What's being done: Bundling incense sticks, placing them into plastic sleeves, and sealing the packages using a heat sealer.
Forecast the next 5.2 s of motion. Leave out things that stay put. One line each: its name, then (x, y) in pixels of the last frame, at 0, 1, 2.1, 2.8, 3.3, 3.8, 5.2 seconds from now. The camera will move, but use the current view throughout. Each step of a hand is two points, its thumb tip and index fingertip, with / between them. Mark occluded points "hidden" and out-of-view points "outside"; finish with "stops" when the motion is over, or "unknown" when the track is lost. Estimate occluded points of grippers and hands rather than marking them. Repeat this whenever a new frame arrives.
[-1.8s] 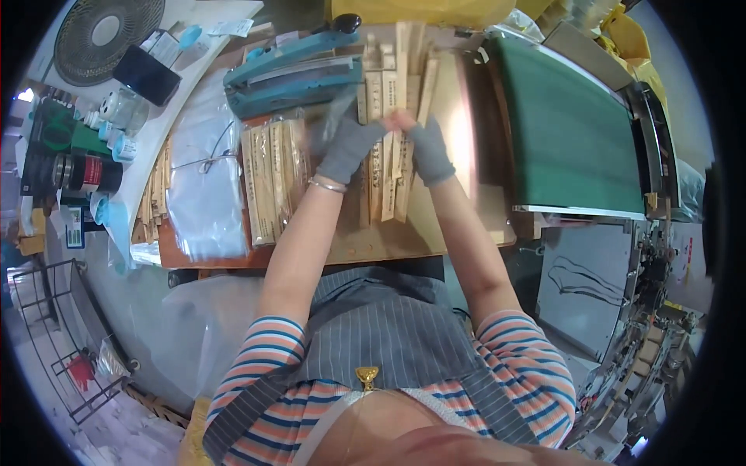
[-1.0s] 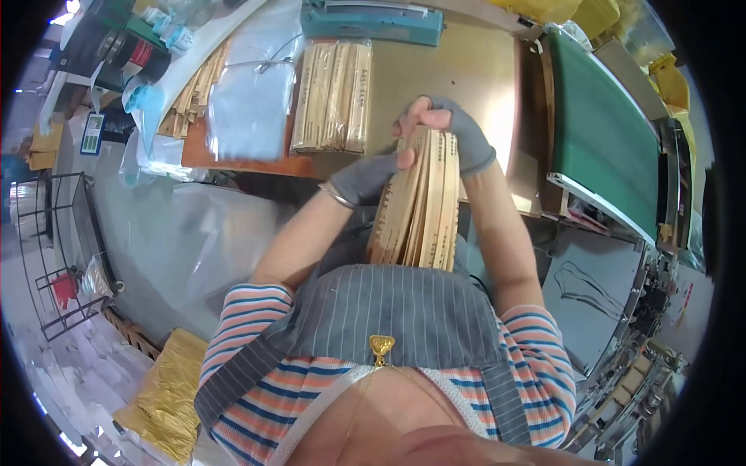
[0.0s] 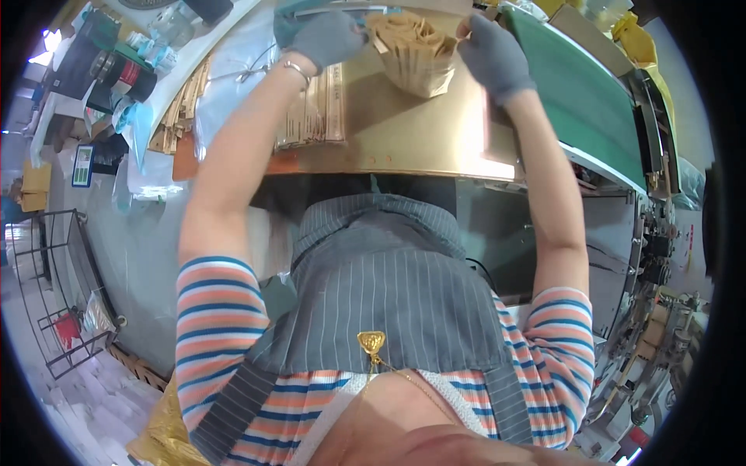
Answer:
bundle of paper-wrapped sticks: (413, 52) (362, 57) (358, 76) (310, 100) (153, 254) (225, 239) hidden
sealed packet of sticks: (317, 107) (317, 107) (317, 107) (311, 147) (184, 262) hidden hidden
teal heat sealer: (297, 20) (297, 20) (332, 20) (340, 20) stops
large translucent plastic sack: (266, 245) (266, 245) (266, 245) (266, 245) (225, 272) (205, 244) hidden
left hand: (363, 33)/(360, 28) (371, 47)/(363, 33) (349, 43)/(340, 51) (288, 104)/(286, 97) (194, 306)/(206, 315) (190, 318)/(207, 321) (302, 93)/(326, 76)
right hand: (465, 35)/(468, 35) (393, 0)/(405, 1) (389, 1)/(400, 1) (328, 113)/(323, 101) (175, 241)/(151, 224) (209, 188)/(184, 180) (377, 118)/(386, 110)

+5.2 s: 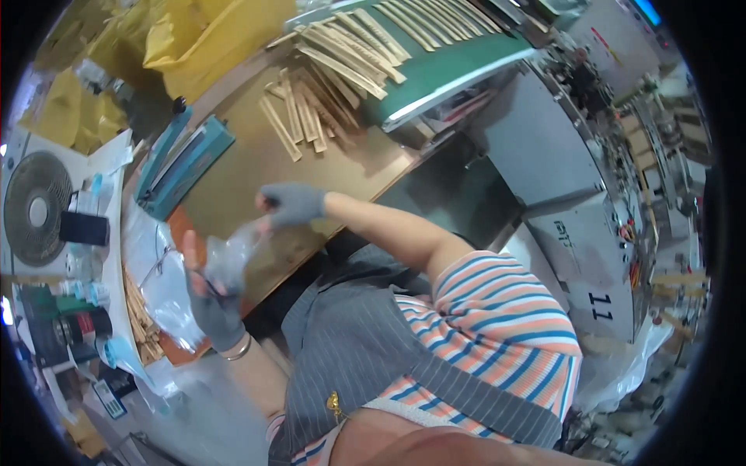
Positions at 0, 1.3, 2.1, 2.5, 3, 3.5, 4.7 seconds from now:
bundle of paper-wrapped sticks: (309, 111) (281, 140) (291, 142) (289, 142) (284, 141) (283, 135) (268, 306)
clear plastic sleeve: (233, 254) (220, 181) (216, 185) (214, 193) (215, 198) (232, 193) hidden
left hand: (192, 277)/(198, 242) (267, 155)/(248, 150) (259, 158)/(242, 153) (259, 165)/(242, 164) (263, 171)/(245, 168) (271, 147)/(253, 156) (244, 255)/(264, 229)
right hand: (264, 227)/(267, 212) (296, 114)/(304, 104) (353, 116)/(346, 117) (376, 89)/(402, 63) (417, 29)/(443, 28) (296, 91)/(317, 75) (222, 238)/(207, 220)

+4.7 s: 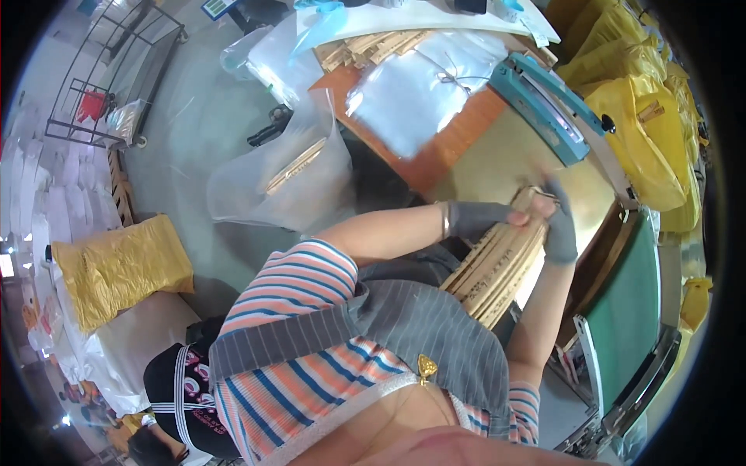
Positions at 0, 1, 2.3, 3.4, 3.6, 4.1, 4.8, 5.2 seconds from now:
bundle of paper-wrapped sticks: (495, 262) (516, 273) (552, 185) (527, 163) (512, 152) (510, 153) (479, 149) (479, 149)
clear plastic sleeve: hidden (528, 256) (563, 183) (527, 163) (512, 152) (510, 153) (479, 149) (479, 149)
teal heat sealer: (542, 105) (542, 105) (542, 105) (557, 104) (540, 98) (544, 107) stops
left hand: (523, 222)/(533, 232) (537, 245)/(534, 231) (566, 192)/(570, 157) (549, 131)/(534, 124) (547, 121)/(535, 121) (535, 121)/(526, 120) outside outside
right hand: (540, 200)/(536, 168) (556, 257)/(554, 259) (593, 170)/(587, 187) (631, 118)/(629, 118) (594, 136)/(597, 147) (589, 132)/(594, 142) (498, 216)/(519, 201) (498, 218)/(516, 209)

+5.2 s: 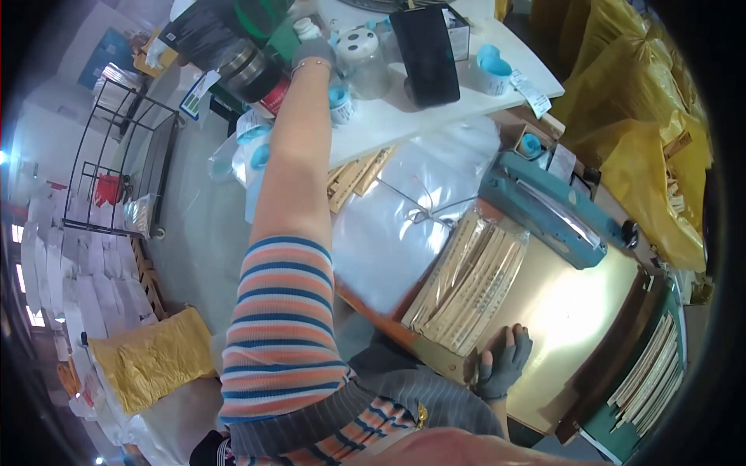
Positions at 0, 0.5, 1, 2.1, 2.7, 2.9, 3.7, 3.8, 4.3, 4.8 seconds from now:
bundle of paper-wrapped sticks: (466, 282) (466, 282) (466, 282) (467, 278) (513, 328) (515, 314) (512, 261) (518, 264) (505, 264) (468, 278)
bundle of paper-wrapped sticks: (647, 376) (647, 376) (647, 376) (647, 376) (647, 376) (647, 376) (647, 376) (647, 376) (647, 376) (605, 364)
clear plastic sleeve: (466, 282) (466, 282) (466, 282) (468, 276) (520, 318) (520, 308) (512, 261) (518, 264) (505, 264) (468, 278)
teal heat sealer: (548, 210) (548, 210) (548, 210) (548, 210) (548, 210) (548, 210) (568, 217) (567, 218) (564, 220) (559, 247)
left hand: (323, 45)/(319, 44) (310, 3)/(312, 10) outside/(317, 1) (452, 241)/(435, 230) (515, 300)/(514, 276) (521, 294)/(521, 273) (519, 223)/(517, 215) (522, 223)/(520, 216) (513, 230)/(512, 214) (569, 303)/(562, 264)

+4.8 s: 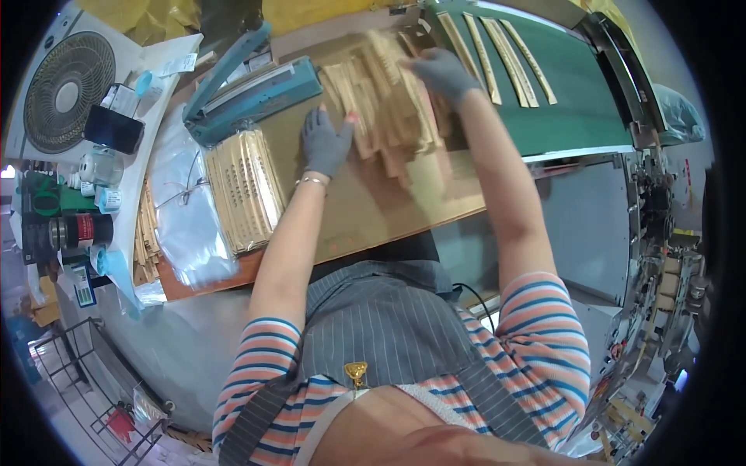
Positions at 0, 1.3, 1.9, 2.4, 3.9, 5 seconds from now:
bundle of paper-wrapped sticks: (382, 103) (360, 90) (339, 268) (324, 288) (354, 169) (281, 151)
left hand: (357, 117)/(326, 105) (370, 146)/(336, 72) (335, 253)/(341, 223) (176, 223)/(185, 225) (285, 112)/(286, 110) (267, 114)/(267, 119)
right hand: (421, 60)/(432, 58) (376, 128)/(372, 70) (309, 199)/(289, 200) (288, 216)/(268, 209) (407, 73)/(411, 60) (300, 42)/(313, 42)

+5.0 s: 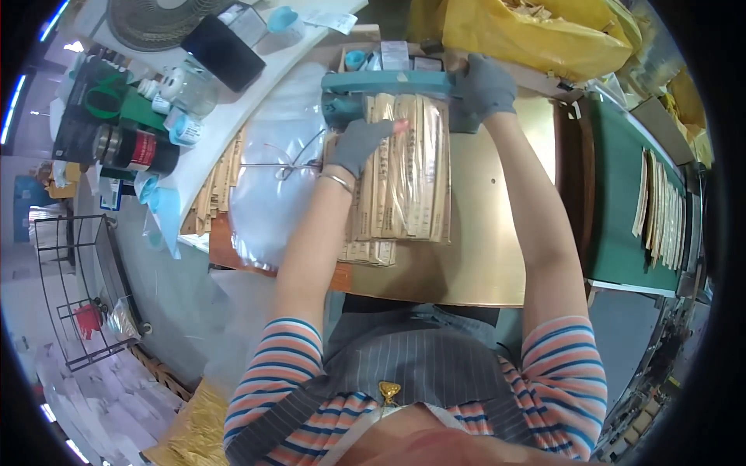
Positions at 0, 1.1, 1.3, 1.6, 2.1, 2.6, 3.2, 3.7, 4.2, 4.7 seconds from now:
bundle of paper-wrapped sticks: (367, 250) hidden hidden hidden (353, 202) (198, 338) hidden hidden hidden hidden
bundle of paper-wrapped sticks: (402, 169) (347, 192) (347, 192) (347, 192) (364, 178) (164, 352) (248, 342) hidden hidden hidden
large translucent plastic sack: (239, 315) (239, 315) (239, 315) (239, 315) (239, 315) (261, 337) (254, 314) (294, 282) hidden hidden
left hand: (400, 123)/(391, 124) (242, 28)/(177, 54) (243, 25)/(179, 49) (258, 42)/(205, 50) (248, 271)/(219, 260) (211, 361)/(225, 366) (197, 356)/(206, 365) (378, 52)/(368, 60) (392, 61)/(380, 68) (389, 53)/(382, 66)
right hand: (461, 62)/(471, 67) (427, 244)/(439, 214) (426, 244)/(439, 215) (426, 238)/(439, 210) (374, 171)/(372, 162) (213, 350)/(192, 318) (270, 254)/(272, 240) (343, 195)/(340, 191) stops

